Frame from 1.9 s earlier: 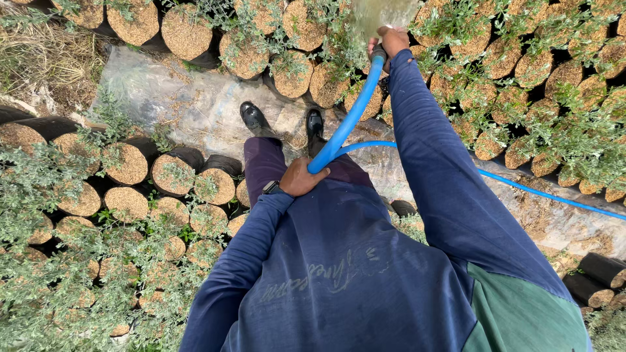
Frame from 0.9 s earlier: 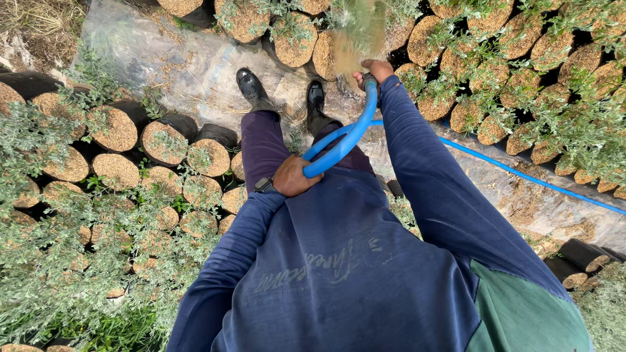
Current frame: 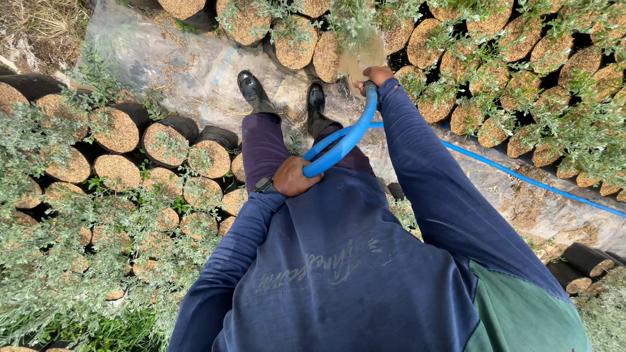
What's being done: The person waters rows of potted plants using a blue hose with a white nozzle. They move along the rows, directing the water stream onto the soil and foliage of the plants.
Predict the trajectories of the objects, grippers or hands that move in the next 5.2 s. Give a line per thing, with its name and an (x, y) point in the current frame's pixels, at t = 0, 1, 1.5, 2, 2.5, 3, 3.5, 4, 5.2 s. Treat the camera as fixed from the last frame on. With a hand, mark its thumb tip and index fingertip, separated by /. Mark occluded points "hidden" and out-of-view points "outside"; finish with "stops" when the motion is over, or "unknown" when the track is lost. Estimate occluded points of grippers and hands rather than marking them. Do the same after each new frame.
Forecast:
blue hose with white nozzle: (353, 138) (374, 105) (382, 96) (390, 77) (379, 61) (370, 56) (329, 25) outside (357, 41)
left hand: (321, 176)/(314, 179) (338, 163)/(321, 167) (341, 157)/(325, 160) (343, 131)/(327, 132) (330, 107)/(311, 109) (317, 100)/(301, 99) (281, 79)/(262, 90) (91, 47)/(63, 71) (323, 64)/(300, 64)
right hand: (365, 68)/(364, 76) (427, 4)/outside outside outside outside outside outside outside outside

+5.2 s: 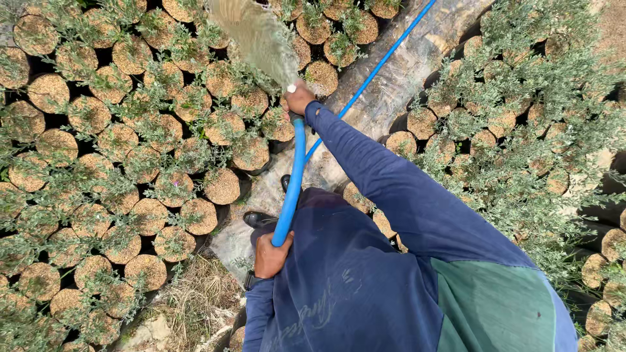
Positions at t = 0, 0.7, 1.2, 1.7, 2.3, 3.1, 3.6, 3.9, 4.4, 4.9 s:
blue hose with white nozzle: (295, 181) (304, 178) (320, 175) (317, 164) (311, 161) (309, 145) (309, 141) (311, 142) (320, 149) (330, 161)
left hand: (292, 232)/(283, 244) (298, 230)/(291, 240) (304, 230)/(297, 237) (309, 228)/(304, 234) (309, 228)/(304, 236) (308, 215)/(304, 223) (309, 213)/(305, 221) (310, 213)/(307, 222) (321, 223)/(316, 226) (331, 235)/(326, 239)
right hand: (284, 93)/(290, 85) (294, 91)/(296, 83) (313, 86)/(317, 78) (299, 68)/(302, 58) (288, 58)/(292, 52) (278, 37)/(283, 29) (280, 32)/(283, 25) (284, 32)/(287, 25) (293, 43)/(296, 36) (300, 62)/(305, 56)

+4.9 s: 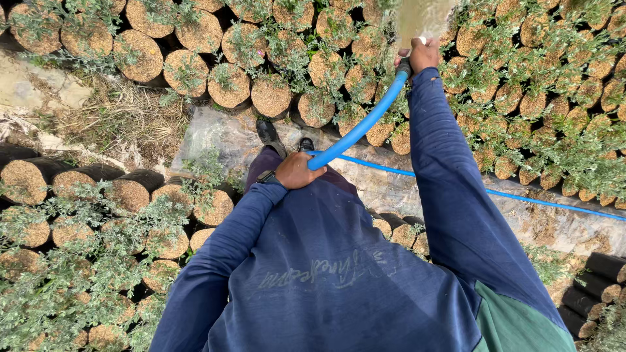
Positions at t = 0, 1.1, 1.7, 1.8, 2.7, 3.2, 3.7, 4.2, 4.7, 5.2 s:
blue hose with white nozzle: (370, 121) (352, 141) (348, 150) (348, 153) (346, 157) (343, 167) (339, 173) (353, 150) (369, 126) (373, 125)
left hand: (325, 170)/(314, 172) (317, 180)/(306, 184) (315, 182)/(303, 186) (313, 182)/(303, 185) (311, 184)/(305, 183) (311, 187)/(304, 185) (309, 189)/(303, 187) (316, 179)/(309, 179) (332, 161)/(321, 164) (335, 160)/(326, 163)
right hand: (415, 38)/(420, 39) (384, 73)/(389, 74) (375, 91)/(374, 93) (373, 97)/(371, 100) (369, 100)/(372, 100) (363, 121)/(363, 126) (357, 130)/(358, 138) (383, 90)/(384, 92) (407, 53)/(410, 52) (411, 49)/(412, 49)

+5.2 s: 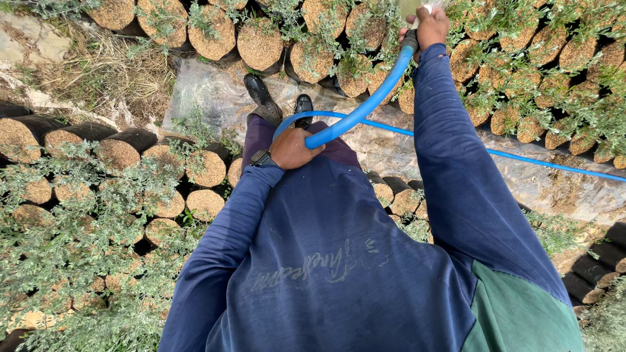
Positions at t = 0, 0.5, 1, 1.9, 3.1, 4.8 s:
blue hose with white nozzle: (370, 105) (367, 93) (357, 85) (351, 87) (345, 85) (351, 103)
left hand: (323, 148)/(314, 149) (324, 141)/(311, 143) (315, 136)/(308, 139) (310, 142)/(302, 142) (309, 147)/(300, 147) (305, 154)/(298, 139)
right hand: (422, 10)/(423, 10) outside outside outside outside unknown

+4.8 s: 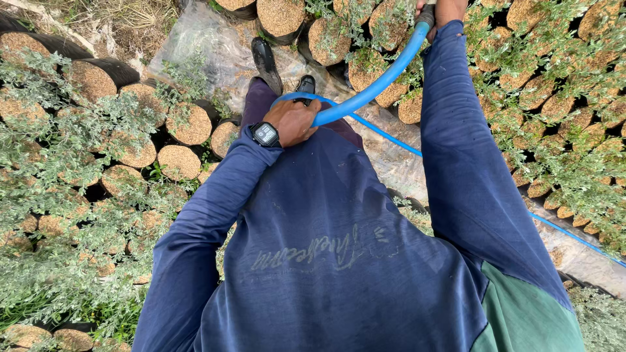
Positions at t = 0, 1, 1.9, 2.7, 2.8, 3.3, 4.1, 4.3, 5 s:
blue hose with white nozzle: (377, 88) (369, 98) (356, 98) (352, 108) (349, 112) (343, 121) (347, 110) (357, 96) (349, 113)
left hand: (315, 126)/(312, 109) (305, 135)/(303, 123) (298, 139)/(294, 125) (295, 138)/(292, 127) (293, 140)/(291, 128) (293, 143)/(292, 129) (298, 137)/(293, 124) (304, 130)/(298, 118) (301, 135)/(296, 124)

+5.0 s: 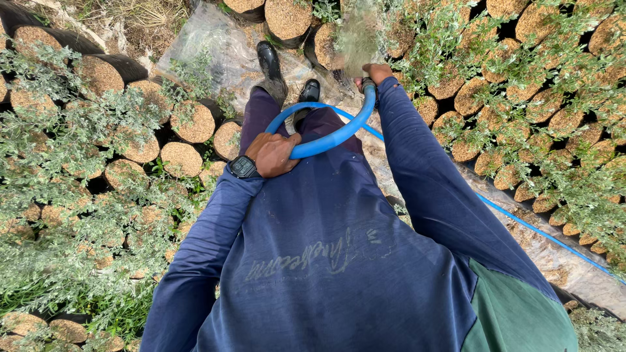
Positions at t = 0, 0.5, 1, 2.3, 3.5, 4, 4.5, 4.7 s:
blue hose with white nozzle: (346, 132) (354, 116) (360, 101) (360, 85) (302, 132) (303, 129) (327, 111) (339, 102)
left hand: (299, 155)/(295, 144) (300, 154)/(293, 142) (306, 149)/(298, 139) (308, 140)/(303, 124) (263, 182)/(253, 174) (263, 178)/(253, 170) (279, 162)/(272, 151) (289, 156)/(281, 146)
right hand: (367, 65)/(363, 73) (394, 34)/(395, 33) outside/(420, 0) outside (306, 46)/(307, 47) (312, 44)/(313, 46) (361, 11)/(365, 10) (382, 1)/outside

